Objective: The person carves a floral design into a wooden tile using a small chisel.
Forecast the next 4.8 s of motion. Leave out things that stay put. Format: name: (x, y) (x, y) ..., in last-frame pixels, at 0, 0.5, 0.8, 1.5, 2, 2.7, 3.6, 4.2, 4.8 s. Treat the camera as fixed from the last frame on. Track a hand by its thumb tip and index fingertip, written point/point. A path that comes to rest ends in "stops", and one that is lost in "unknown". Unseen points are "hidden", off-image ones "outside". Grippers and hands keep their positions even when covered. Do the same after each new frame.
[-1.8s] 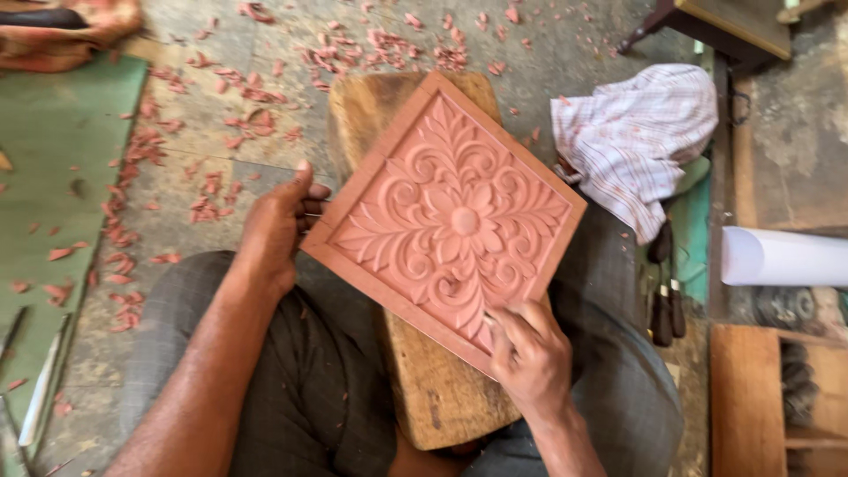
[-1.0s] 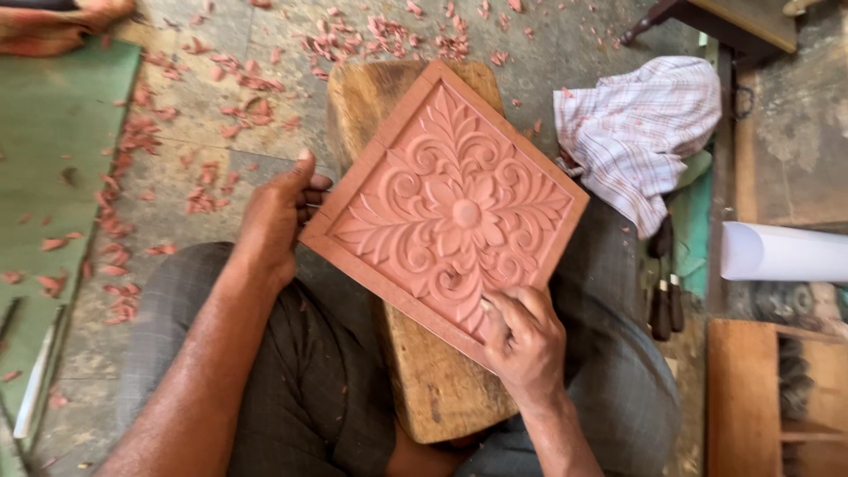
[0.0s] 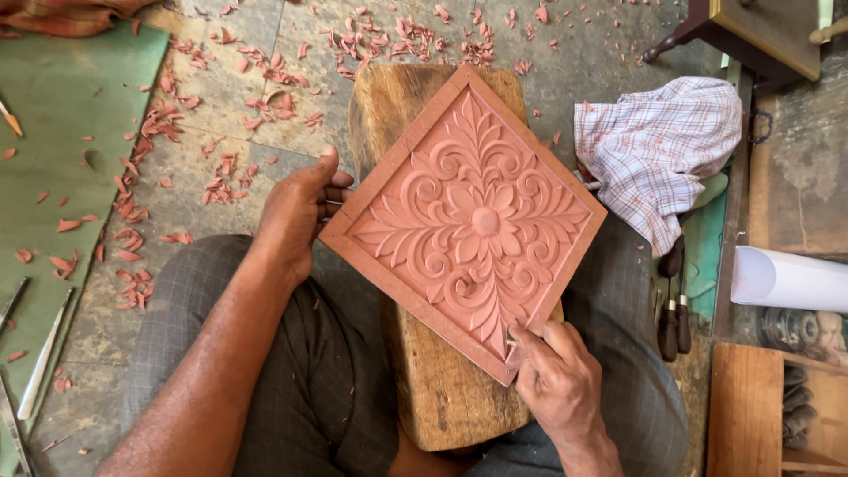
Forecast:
small folded piece of sandpaper: (511, 341) (505, 324) (505, 325) (514, 334) (506, 325) (506, 333) (503, 328) (503, 323) (528, 340)
right hand: (524, 340)/(516, 317) (524, 335)/(512, 313) (525, 336)/(512, 312) (532, 338)/(517, 316) (525, 335)/(512, 316) (527, 339)/(514, 317) (530, 341)/(513, 317) (526, 330)/(511, 310) (539, 341)/(531, 327)

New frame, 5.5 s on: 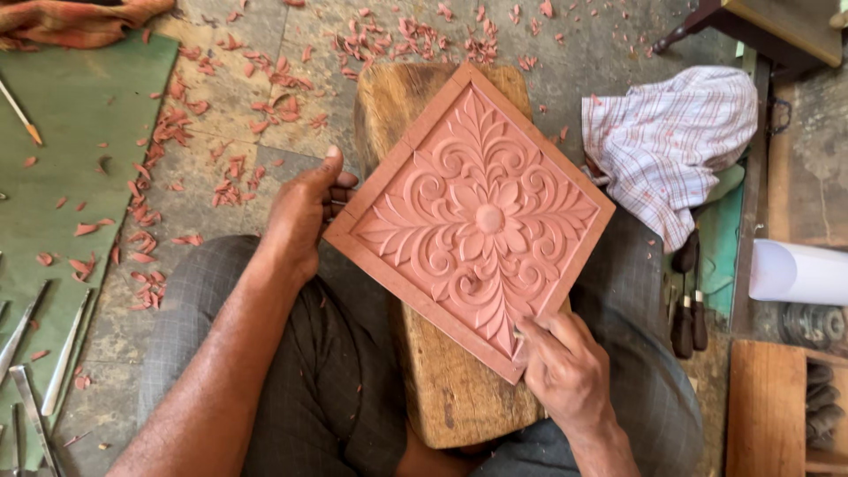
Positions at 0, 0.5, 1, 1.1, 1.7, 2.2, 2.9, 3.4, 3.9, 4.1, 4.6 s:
small folded piece of sandpaper: (518, 333) (517, 326) (506, 318) (510, 318) (514, 318) (516, 328) (507, 313) (514, 331) (519, 338) (511, 327) (520, 323)
right hand: (536, 335)/(518, 309) (531, 334)/(520, 310) (525, 322)/(515, 306) (527, 327)/(516, 307) (531, 325)/(520, 306) (536, 337)/(524, 317) (522, 318)/(516, 303) (537, 334)/(523, 318) (540, 343)/(523, 317) (531, 341)/(517, 311) (537, 326)/(525, 308)

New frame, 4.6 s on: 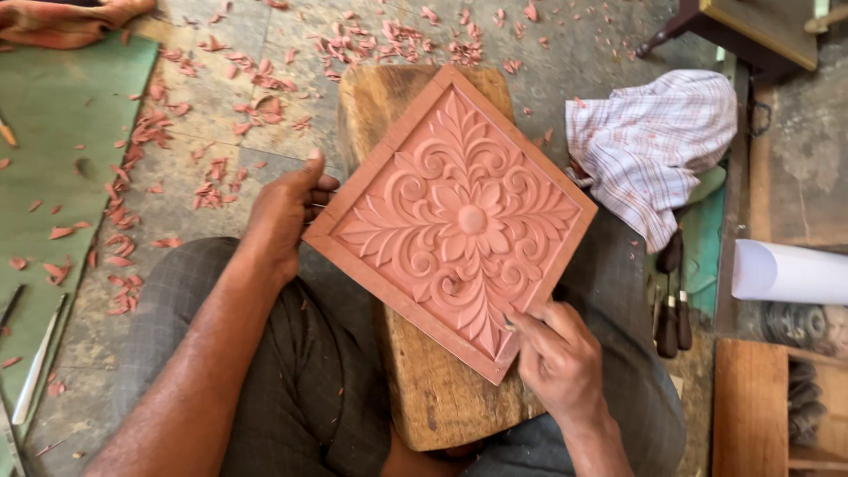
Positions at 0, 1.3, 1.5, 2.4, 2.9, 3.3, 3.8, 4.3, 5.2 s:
small folded piece of sandpaper: (509, 325) (493, 308) (497, 309) (490, 306) (491, 296) (501, 318) (498, 320) (505, 317) (511, 322)
right hand: (526, 327)/(513, 310) (504, 307)/(495, 293) (510, 307)/(501, 295) (501, 300)/(493, 293) (500, 300)/(498, 290) (520, 314)/(503, 302) (516, 315)/(501, 302) (524, 312)/(505, 298) (530, 321)/(514, 308)

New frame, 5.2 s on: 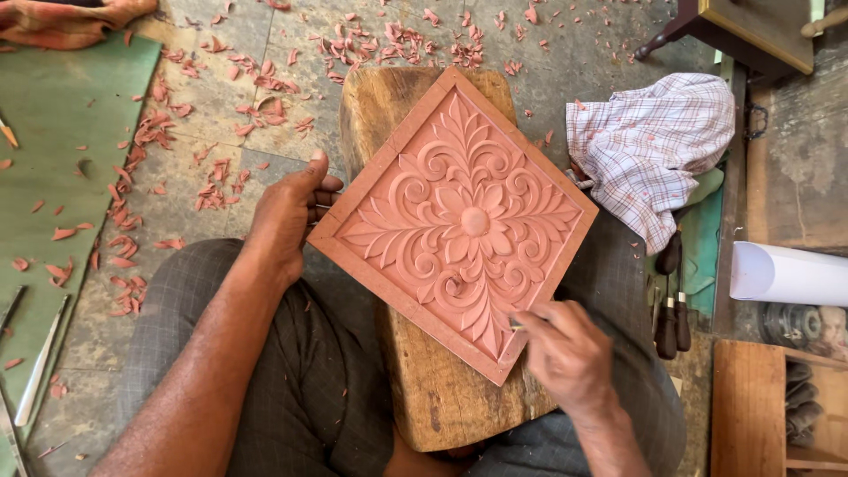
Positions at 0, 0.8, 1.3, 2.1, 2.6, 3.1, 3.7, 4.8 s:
small folded piece of sandpaper: (514, 323) (505, 321) (514, 335) (410, 278) (411, 280) (403, 269) (406, 274) (417, 254)
right hand: (533, 322)/(517, 309) (529, 327)/(512, 307) (519, 339)/(524, 319) (415, 270)/(422, 264) (413, 269)/(420, 261) (406, 266)/(419, 257) (408, 262)/(419, 258) (420, 249)/(426, 256)

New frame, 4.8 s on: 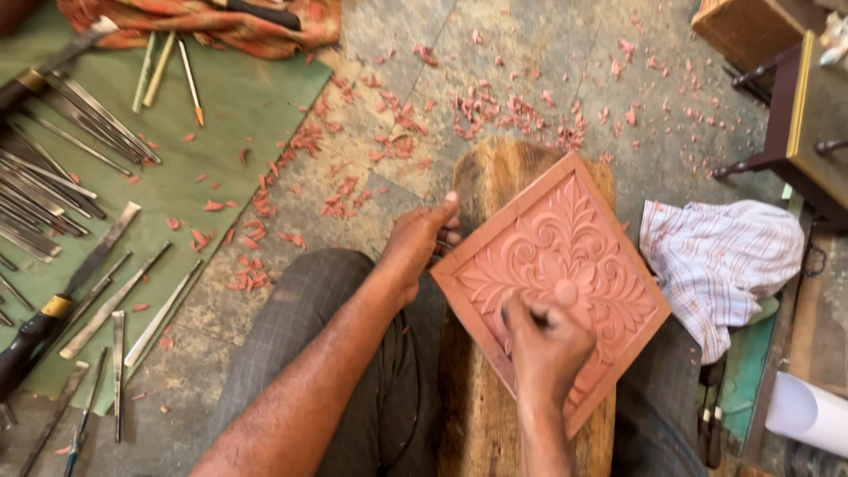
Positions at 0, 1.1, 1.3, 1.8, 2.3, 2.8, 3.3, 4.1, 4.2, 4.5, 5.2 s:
small folded piece of sandpaper: (506, 305) (508, 313) (504, 330) (498, 314) (498, 334) (493, 319) (498, 323) (501, 327) (510, 328) (510, 326) (503, 332)
right hand: (512, 302)/(513, 308) (516, 296)/(517, 301) (509, 314)/(513, 319) (505, 312)/(509, 311) (500, 322)/(504, 322) (497, 317)/(503, 311) (504, 320)/(511, 315) (512, 327)/(510, 316) (519, 327)/(515, 318) (519, 326)/(516, 315) (508, 324)/(507, 313)

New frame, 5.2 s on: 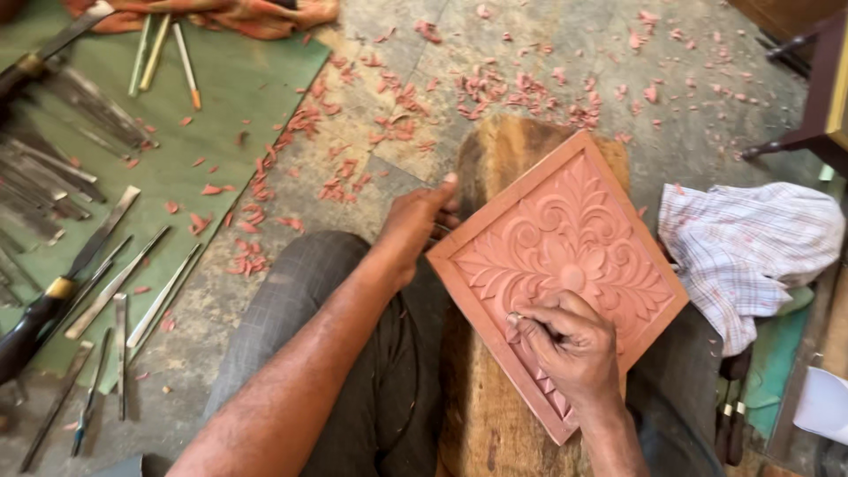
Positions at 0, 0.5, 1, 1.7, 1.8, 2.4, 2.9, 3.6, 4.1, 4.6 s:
small folded piece of sandpaper: (514, 318) (500, 301) (503, 313) (524, 320) (514, 321) (528, 310) (518, 316) (504, 316) (523, 316) (522, 314)
right hand: (519, 310)/(518, 299) (507, 307)/(509, 296) (515, 312)/(513, 300) (533, 317)/(520, 308) (537, 322)/(523, 309) (539, 308)/(521, 301) (533, 315)/(518, 307) (516, 315)/(512, 304) (528, 308)/(521, 302) (535, 310)/(527, 302)

